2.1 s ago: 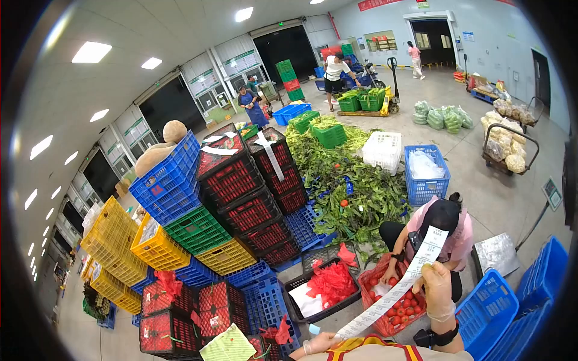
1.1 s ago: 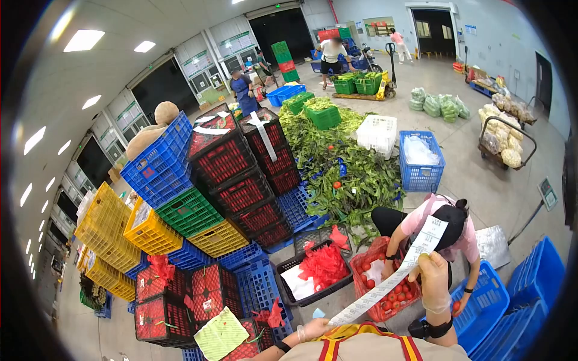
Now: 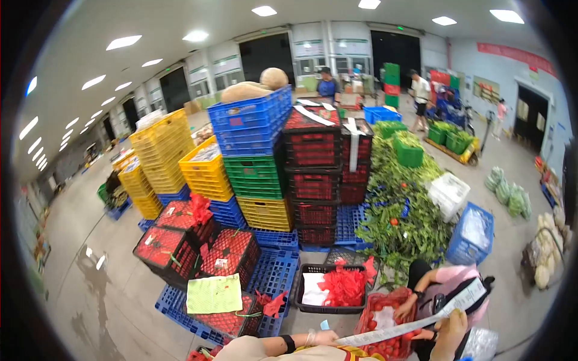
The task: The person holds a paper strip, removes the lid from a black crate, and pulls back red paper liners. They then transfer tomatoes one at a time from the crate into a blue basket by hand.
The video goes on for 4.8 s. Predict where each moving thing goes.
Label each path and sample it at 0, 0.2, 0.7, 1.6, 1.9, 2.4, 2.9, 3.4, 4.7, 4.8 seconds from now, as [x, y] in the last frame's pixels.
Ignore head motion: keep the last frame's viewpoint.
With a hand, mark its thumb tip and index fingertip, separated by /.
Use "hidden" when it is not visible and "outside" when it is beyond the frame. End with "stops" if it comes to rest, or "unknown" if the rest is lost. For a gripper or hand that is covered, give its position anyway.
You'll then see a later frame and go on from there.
long white paper label strip: [417, 325] [415, 323] [417, 325] [430, 326] [429, 326] [415, 311] [390, 301] [383, 329] [302, 286] [296, 284]
left hand: [338, 348]/[336, 348] [338, 346]/[338, 346] [337, 342]/[337, 342] [404, 346]/[403, 346] [412, 343]/[413, 346] [397, 332]/[401, 336] [367, 310]/[370, 317] [327, 319]/[327, 323] [304, 298]/[311, 296] [300, 298]/[308, 297]
right hand: [455, 310]/[449, 308] [454, 310]/[450, 308] [455, 311]/[450, 310] [438, 325]/[433, 323] [435, 324]/[429, 321] [426, 305]/[421, 305] [411, 296]/[409, 295] [425, 337]/[422, 336] [309, 273]/[305, 272] [302, 271]/[298, 270]

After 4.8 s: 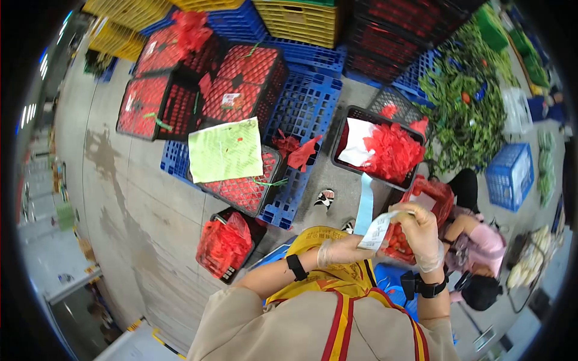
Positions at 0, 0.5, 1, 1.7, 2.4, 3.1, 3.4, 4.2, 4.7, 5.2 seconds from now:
long white paper label strip: [375, 232] [281, 241] [244, 276] [274, 242] [252, 242] [258, 245] [261, 271] [270, 283] [256, 274] [255, 264]
light green striped sheet: [225, 150] [225, 150] [225, 150] [269, 138] [368, 134] [371, 141] stops
black tomato crate: [246, 179] [246, 179] [246, 179] [246, 179] [246, 179] [246, 179] [230, 167] [245, 170] [290, 188] [294, 190]
black lattice crate lid: [238, 182] [238, 182] [238, 182] [238, 182] [238, 182] [238, 182] [221, 165] [238, 169] [288, 189] [292, 191]
left hand: [373, 255]/[383, 249] [303, 271]/[309, 261] [257, 284]/[262, 277] [261, 263]/[266, 265] [264, 248]/[261, 249] [269, 249]/[274, 249] [275, 274]/[280, 272] [268, 303]/[272, 300] [247, 289]/[251, 286] [237, 279]/[238, 277]
right hand: [398, 221]/[390, 216] [331, 183]/[329, 174] [279, 164]/[285, 169] [310, 131]/[310, 130] [361, 146]/[369, 132] [306, 160]/[305, 158] [261, 185]/[264, 187] [282, 190]/[282, 188] [328, 211]/[327, 210] [329, 213]/[329, 211]

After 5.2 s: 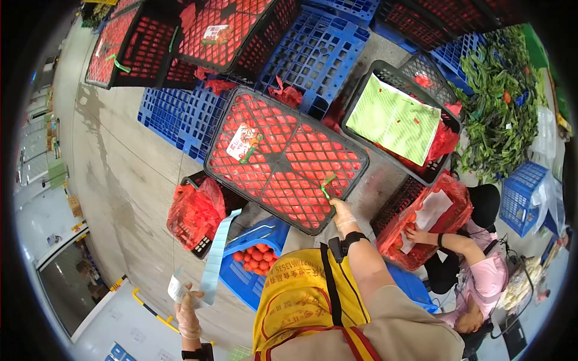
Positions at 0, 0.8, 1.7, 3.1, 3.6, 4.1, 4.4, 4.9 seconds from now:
long white paper label strip: [211, 269] [193, 270] [159, 224] [158, 82] [206, 29] [228, 35] [219, 30] [221, 13]
black tomato crate: [284, 161] [294, 140] stops
black lattice crate lid: [281, 162] [290, 138] stops
left hand: [184, 292]/[188, 284] [161, 297]/[164, 288] [99, 309]/[96, 283] [75, 160]/[83, 160] [117, 100]/[123, 102] [155, 92]/[157, 88] [145, 88]/[147, 80] [145, 85]/[153, 71]
right hand: [328, 200]/[328, 196] [360, 149]/[360, 144] [144, 283]/[123, 256] outside outside [235, 47]/[257, 43] [248, 105]/[269, 103] [240, 213]/[242, 217]

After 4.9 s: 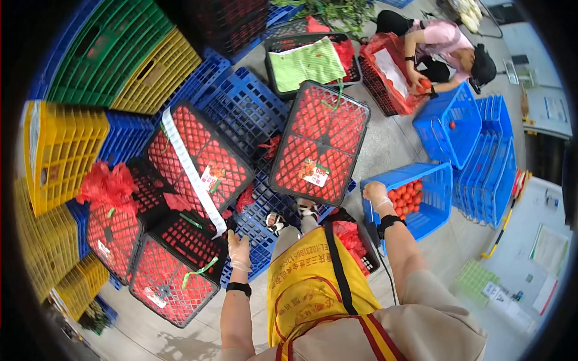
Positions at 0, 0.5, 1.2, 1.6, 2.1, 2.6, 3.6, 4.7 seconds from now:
black lattice crate lid: [322, 144] [322, 144] [315, 147] [316, 147] [320, 146] [325, 141] [307, 42] [252, 84]
left hand: [246, 236]/[231, 231] [275, 203]/[262, 200] [271, 184]/[269, 186] [268, 186]/[265, 188] [263, 181]/[264, 186] [266, 167]/[267, 167] [199, 190]/[222, 184] [302, 161]/[293, 152]
right hand: [365, 191]/[368, 191] [343, 200]/[342, 199] [335, 204]/[336, 205] [340, 204]/[341, 206] [349, 197]/[346, 198] [363, 202]/[358, 197] [369, 53]/[357, 50] [355, 187]/[351, 185]

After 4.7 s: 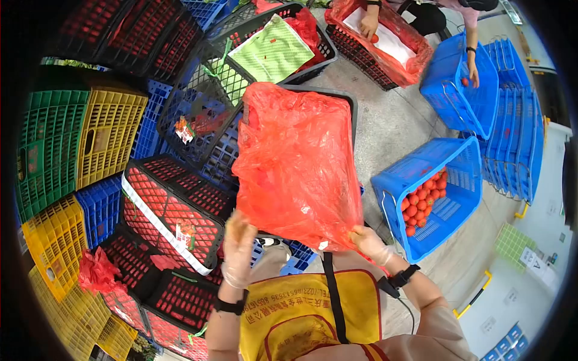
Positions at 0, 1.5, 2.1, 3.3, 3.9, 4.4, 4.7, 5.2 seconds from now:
red plastic liner bag: [298, 167] [293, 172] [293, 172] [293, 172] [293, 172] [296, 161] [306, 162] [299, 183]
red paper liner sheet: hidden hidden hidden hidden hidden hidden [304, 174] [291, 161]

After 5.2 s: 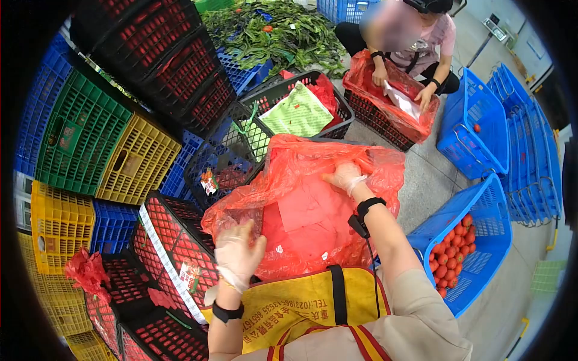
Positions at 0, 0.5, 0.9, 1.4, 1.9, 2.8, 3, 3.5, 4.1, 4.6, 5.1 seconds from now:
red plastic liner bag: [307, 203] [307, 203] [307, 203] [307, 203] [307, 203] [314, 214] [319, 220] [328, 218] [320, 212] stops
red paper liner sheet: [309, 212] [311, 209] [304, 213] [293, 235] [283, 163] [293, 105] stops
red paper tomato wrapper: hidden hidden hidden [325, 229] [325, 229] [325, 229] [325, 229] [325, 229] [327, 235] [323, 223] [349, 222]
left hand: [259, 239]/[249, 223] [287, 238]/[280, 223] [288, 234]/[282, 220] [295, 236]/[304, 212] [284, 188]/[282, 168] [276, 308]/[264, 302] [292, 288]/[286, 285] [290, 297]/[284, 295] [309, 235]/[305, 227] [296, 228]/[293, 219] [315, 231]/[305, 209]
right hand: [326, 174]/[336, 164] [330, 175]/[337, 159] [335, 242]/[340, 238] [313, 266]/[316, 233] [284, 194]/[284, 164] [338, 280]/[321, 261] [357, 305]/[349, 297] [405, 219]/[410, 223] [327, 246]/[318, 234] [332, 232]/[332, 214] [365, 204]/[359, 196]

